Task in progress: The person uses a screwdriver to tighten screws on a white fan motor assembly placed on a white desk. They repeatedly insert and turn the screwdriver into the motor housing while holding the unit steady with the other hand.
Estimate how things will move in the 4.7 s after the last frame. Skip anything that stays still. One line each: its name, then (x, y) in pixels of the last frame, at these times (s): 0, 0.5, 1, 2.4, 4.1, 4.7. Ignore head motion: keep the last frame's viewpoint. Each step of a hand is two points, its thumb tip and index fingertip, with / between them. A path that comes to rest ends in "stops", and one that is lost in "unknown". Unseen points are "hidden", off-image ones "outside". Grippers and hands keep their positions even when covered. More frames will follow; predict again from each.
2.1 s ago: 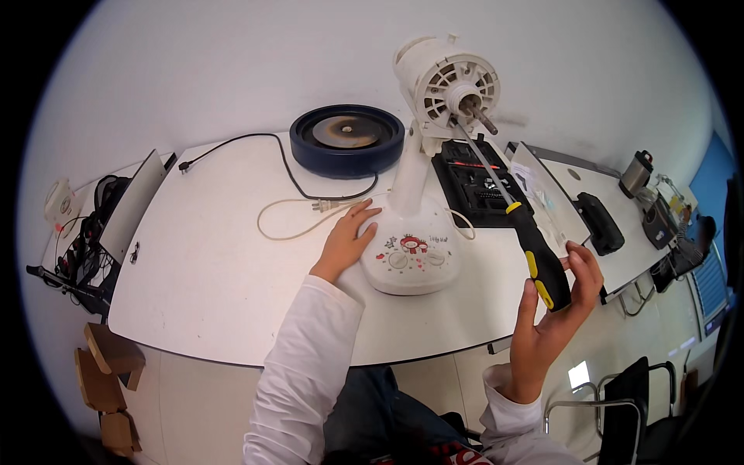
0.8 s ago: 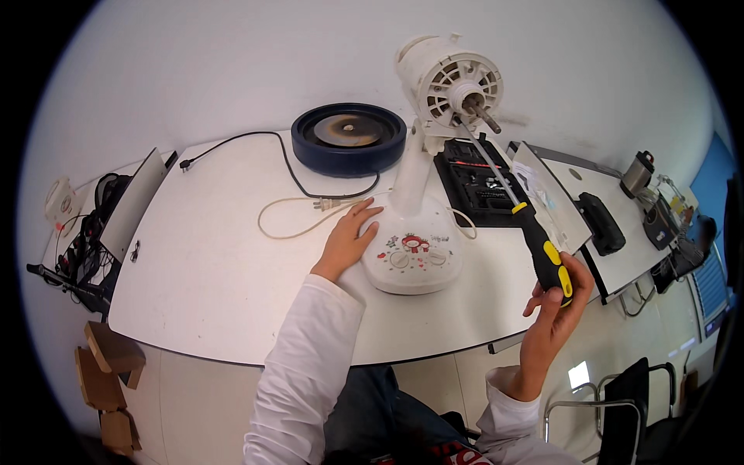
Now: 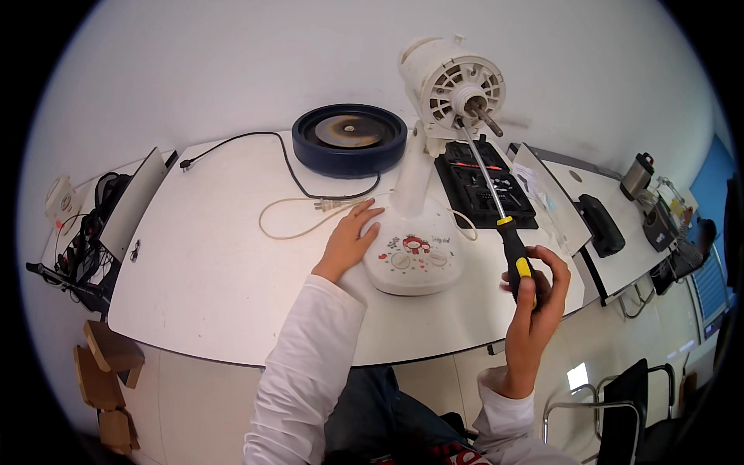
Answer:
black and yellow screwdriver: (507, 227) (507, 227) (509, 228) (505, 209) (444, 374) (448, 363)
small metal screw: (459, 120) (459, 120) (459, 120) (442, 117) (330, 388) (338, 370)
right hand: (521, 274)/(532, 250) (507, 276)/(524, 252) (512, 275)/(527, 251) (514, 258)/(527, 233) (492, 376)/(500, 347) (496, 365)/(503, 342)

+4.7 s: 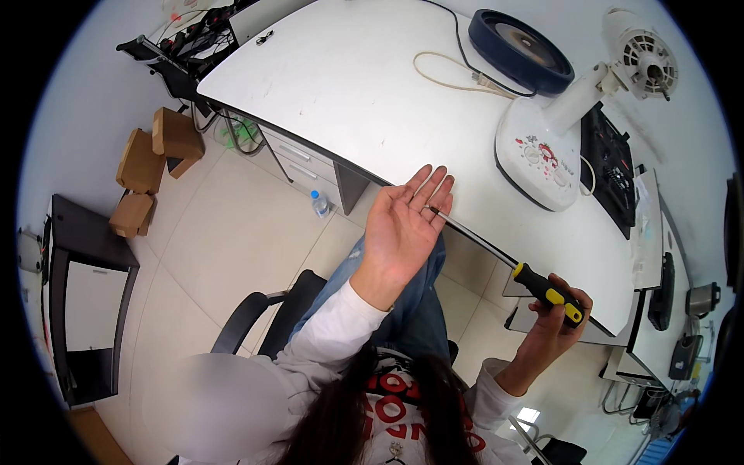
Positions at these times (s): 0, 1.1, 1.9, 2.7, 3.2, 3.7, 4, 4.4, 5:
black and yellow screwdriver: (522, 273) (511, 223) hidden (521, 235) (619, 240) (678, 198) (678, 185) (679, 174) (679, 171)
small metal screw: (430, 208) (462, 148) hidden (470, 139) stops
left hand: (405, 187)/(428, 167) (443, 180)/(449, 139) (453, 186)/(458, 137) (454, 188)/(455, 135) (452, 188)/(458, 145) stops
right hand: (562, 302)/(574, 289) (529, 255)/(544, 250) unknown

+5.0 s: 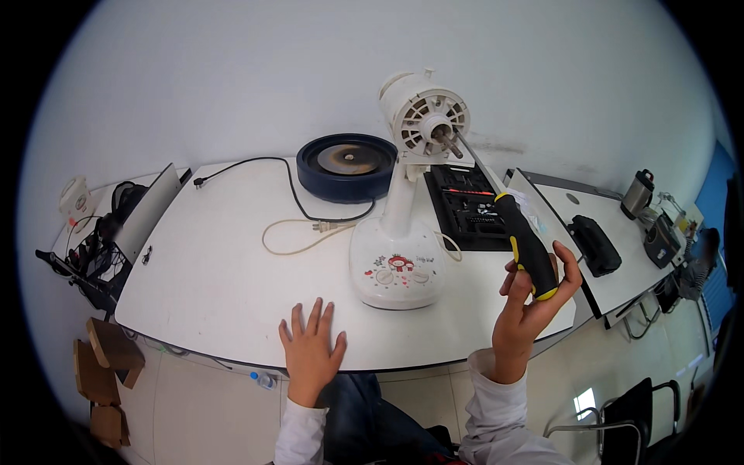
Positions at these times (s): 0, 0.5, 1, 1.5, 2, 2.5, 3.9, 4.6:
black and yellow screwdriver: (505, 202) (507, 200) (507, 202) (513, 198) (510, 202) (512, 200) (523, 188) (508, 159)
right hand: (521, 268)/(552, 242) (520, 272)/(546, 239) (518, 273)/(534, 241) (537, 260)/(558, 235) (531, 261)/(549, 231) (529, 262)/(541, 235) (542, 253)/(551, 228) (510, 240)/(563, 209)

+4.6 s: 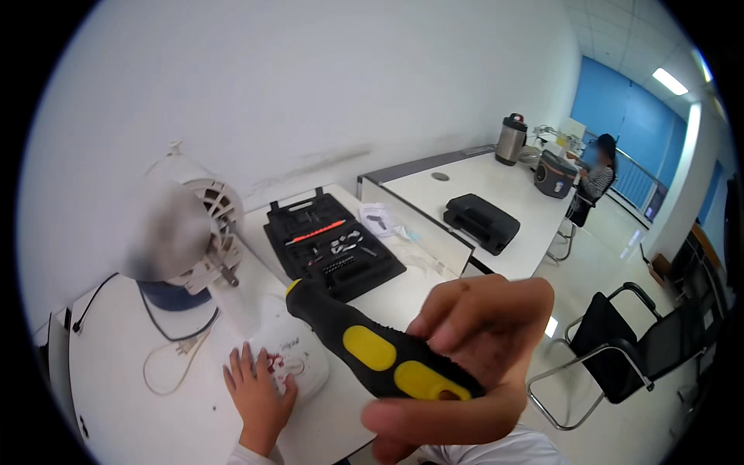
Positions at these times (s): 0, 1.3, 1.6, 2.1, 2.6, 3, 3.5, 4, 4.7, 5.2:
black and yellow screwdriver: (302, 296) (366, 284) (366, 281) (387, 277) (369, 289) (363, 285) (346, 284) (344, 311) (333, 290) (341, 286)
left hand: (290, 382)/(268, 355) (292, 375)/(285, 349) (292, 377)/(283, 350) (292, 375)/(284, 350) (292, 374)/(284, 349) (293, 374)/(285, 348) (287, 365)/(283, 343) (291, 385)/(280, 361) stops
right hand: (352, 416)/(415, 411) (432, 397)/(496, 421) (447, 393)/(512, 423) (469, 408)/outside (468, 422)/outside (471, 377)/(472, 390) (462, 314)/(456, 245) (397, 336)/(362, 321) (373, 324)/(386, 280) (392, 321)/(395, 277)

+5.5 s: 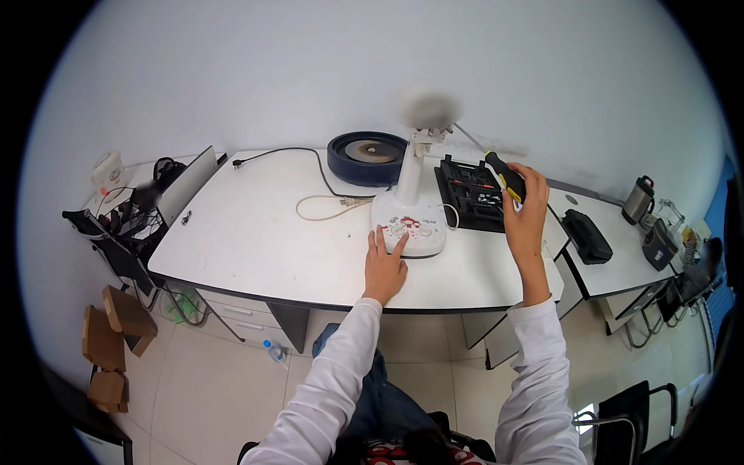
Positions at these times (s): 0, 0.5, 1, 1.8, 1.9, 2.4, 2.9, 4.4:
black and yellow screwdriver: (491, 157) (484, 165) (486, 171) (509, 189) (508, 186) (486, 172) hidden (483, 171)
left hand: (401, 262)/(406, 233) (424, 211)/(422, 197) (441, 124)/(445, 125) (443, 122)/(446, 124) (444, 123)/(447, 125) (440, 123)/(443, 124) (439, 124)/(443, 125) (459, 134)/(462, 141)
right hand: (508, 190)/(512, 167) (494, 200)/(497, 181) (497, 207)/(501, 180) (516, 226)/(524, 203) (518, 223)/(526, 201) (499, 208)/(503, 186) unknown

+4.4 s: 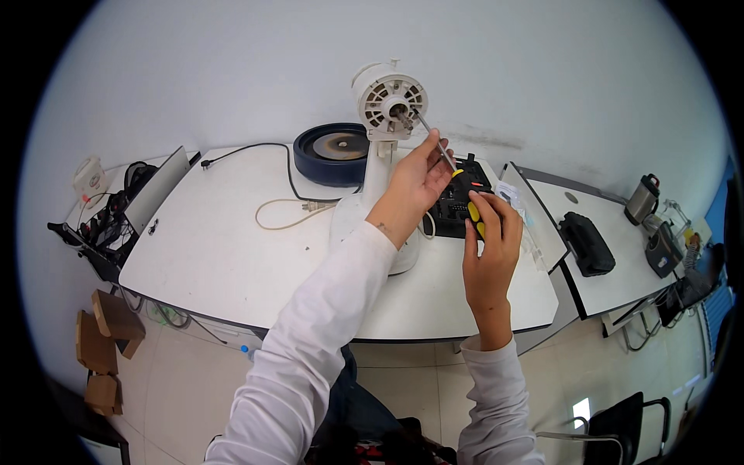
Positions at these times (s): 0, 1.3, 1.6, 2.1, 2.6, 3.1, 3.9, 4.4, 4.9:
black and yellow screwdriver: (459, 177) (467, 182) (453, 215) (315, 282) (275, 289) (277, 294) stops
small metal screw: (415, 113) (415, 113) (416, 112) (419, 110) (422, 108) (432, 110) (315, 250) (317, 249) (310, 249)
left hand: (431, 128)/(436, 136) (408, 132)/(415, 131) (408, 162)/(426, 162) (286, 256)/(293, 257) (254, 264)/(257, 266) (254, 267)/(260, 268) stops
right hand: (470, 221)/(480, 192) (473, 229)/(492, 210) (461, 259)/(481, 241) (447, 165)/(448, 159) (426, 111)/(432, 112) (431, 108)/(437, 106) (321, 253)/(321, 249) (325, 250)/(326, 250) (320, 336)/(326, 309)

